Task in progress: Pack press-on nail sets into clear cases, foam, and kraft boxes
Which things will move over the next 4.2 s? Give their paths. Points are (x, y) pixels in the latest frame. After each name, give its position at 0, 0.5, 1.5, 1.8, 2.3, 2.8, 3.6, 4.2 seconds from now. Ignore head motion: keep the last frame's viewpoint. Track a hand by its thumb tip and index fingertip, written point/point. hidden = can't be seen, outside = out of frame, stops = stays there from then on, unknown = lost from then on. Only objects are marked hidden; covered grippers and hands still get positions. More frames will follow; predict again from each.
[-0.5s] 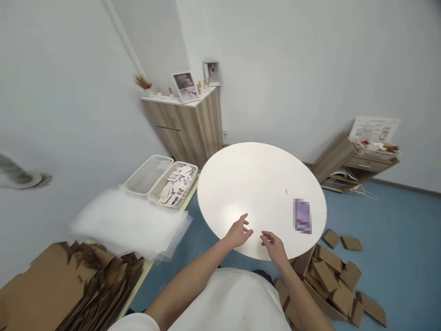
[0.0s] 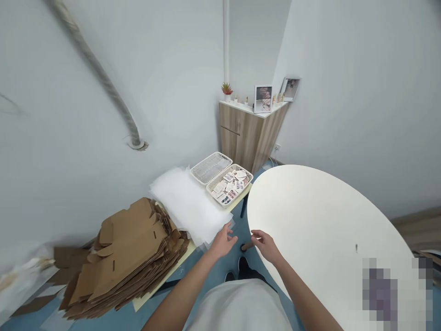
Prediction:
white card of purple press-on nails: hidden hidden (218, 188) (221, 184) (232, 204) (276, 239) (309, 257) (310, 250)
left hand: (236, 235)/(231, 222) (222, 212)/(218, 205) (217, 189)/(219, 186) (219, 187)/(220, 180) (230, 205)/(229, 199) (272, 237)/(272, 233) (305, 253)/(301, 258) (306, 248)/(302, 251)
right hand: (253, 237)/(251, 231) (233, 206)/(231, 203) (218, 193)/(219, 189) (222, 190)/(222, 187) (236, 212)/(236, 206) (283, 245)/(285, 234) (320, 250)/(313, 245) (314, 266)/(321, 246)

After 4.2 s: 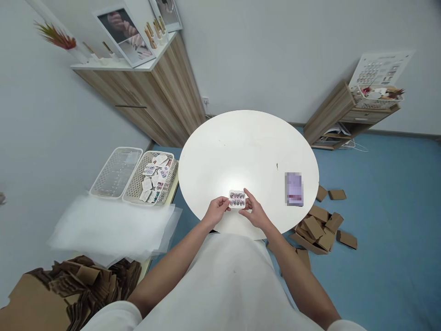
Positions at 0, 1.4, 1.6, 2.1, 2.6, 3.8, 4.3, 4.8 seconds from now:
white card of purple press-on nails: (237, 200) (198, 196) (197, 194) (196, 191) (191, 180) stops
left hand: (230, 202)/(230, 205) (195, 205)/(194, 190) (195, 203)/(194, 189) (189, 207)/(192, 197) (186, 196)/(188, 186) (186, 198)/(186, 186) (189, 207)/(192, 201) (190, 226)/(192, 221)
right hand: (241, 212)/(244, 190) (202, 204)/(204, 189) (202, 201)/(204, 187) (193, 208)/(198, 198) (188, 196)/(192, 187) (187, 198)/(192, 187) (203, 218)/(205, 202) (206, 224)/(205, 212)

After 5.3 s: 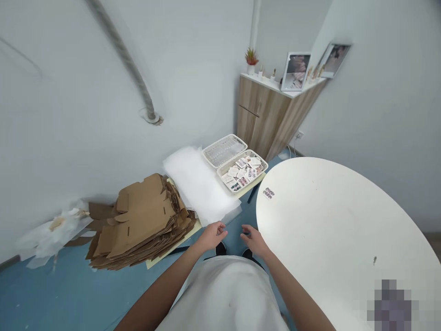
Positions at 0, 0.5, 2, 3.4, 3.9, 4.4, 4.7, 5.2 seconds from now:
clear hinged plastic case: hidden hidden (237, 149) (236, 198) (289, 252) (342, 261) (344, 261) (353, 273)
left hand: (228, 232)/(227, 229) (216, 208)/(216, 202) (239, 156)/(233, 152) (230, 193)/(232, 190) (294, 242)/(297, 228) (330, 260)/(322, 249) (337, 251)/(328, 243) (342, 257)/(337, 252)
right hand: (243, 235)/(242, 225) (226, 208)/(226, 200) (237, 152)/(238, 148) (239, 200)/(246, 189) (298, 247)/(297, 238) (358, 270)/(355, 264) (361, 280)/(357, 271) (358, 285)/(358, 284)

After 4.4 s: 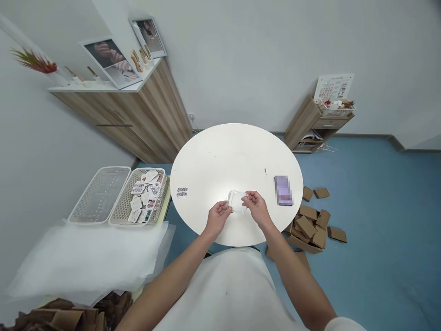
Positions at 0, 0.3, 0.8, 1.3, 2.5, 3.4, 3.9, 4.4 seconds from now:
clear hinged plastic case: (238, 200) (241, 198) (249, 200) (243, 199) (231, 208) (232, 218) (234, 215) (233, 220)
left hand: (231, 208)/(228, 203) (233, 196)/(230, 194) (238, 197)/(237, 195) (235, 198)/(239, 199) (226, 223)/(229, 196) (223, 220)/(226, 211) (226, 225)/(228, 216) (226, 226)/(229, 224)
right hand: (244, 199)/(245, 195) (251, 201)/(251, 196) (253, 205)/(255, 203) (239, 212)/(242, 204) (236, 223)/(236, 201) (242, 215)/(239, 206) (246, 219)/(244, 212) (238, 223)/(242, 216)

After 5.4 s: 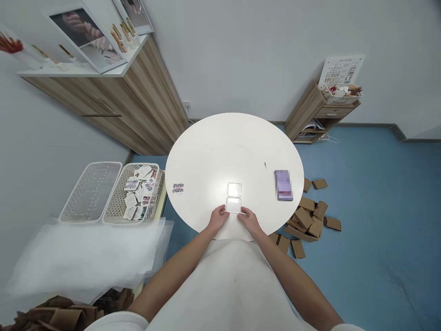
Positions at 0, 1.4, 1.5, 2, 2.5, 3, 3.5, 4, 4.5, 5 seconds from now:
white card of purple press-on nails: (178, 188) (178, 188) (178, 188) (178, 189) (178, 188) (192, 195) (231, 209) (235, 204) (235, 200) (235, 200)
left hand: (229, 213)/(226, 206) (186, 209)/(185, 202) (178, 205)/(176, 196) (176, 196)/(176, 183) (175, 196)/(176, 185) (190, 203)/(190, 189) (225, 216)/(227, 201) (230, 212)/(231, 198) (229, 209)/(232, 195) (230, 207)/(227, 198)
right hand: (239, 216)/(240, 207) (211, 213)/(209, 201) (203, 210)/(202, 198) (183, 195)/(187, 183) (185, 195)/(188, 180) (198, 203)/(200, 186) (236, 217)/(236, 199) (239, 212)/(239, 197) (240, 208)/(239, 194) (240, 207)/(240, 194)

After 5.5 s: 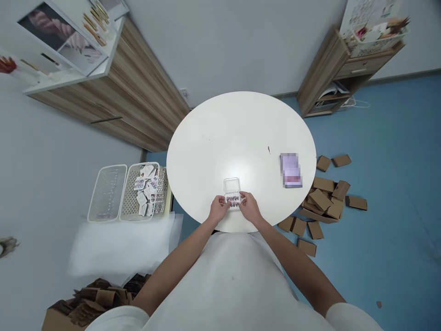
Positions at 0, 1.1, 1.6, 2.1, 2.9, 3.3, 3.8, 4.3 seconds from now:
white card of purple press-on nails: (233, 201) (217, 227) (215, 224) (217, 220) (240, 208) (250, 205) (250, 203) (211, 199)
clear hinged plastic case: (233, 200) (218, 224) (215, 221) (218, 219) (240, 206) (250, 205) (250, 203) (211, 199)
left hand: (229, 202)/(225, 201) (210, 221)/(211, 219) (209, 214)/(211, 212) (211, 213)/(213, 211) (230, 212)/(232, 205) (242, 212)/(241, 206) (236, 207)/(234, 200) (209, 207)/(206, 197)
right hand: (243, 204)/(239, 193) (230, 209)/(232, 198) (232, 210)/(229, 204) (234, 220)/(233, 207) (248, 210)/(249, 202) (256, 208)/(257, 201) (256, 206)/(258, 200) (218, 200)/(221, 194)

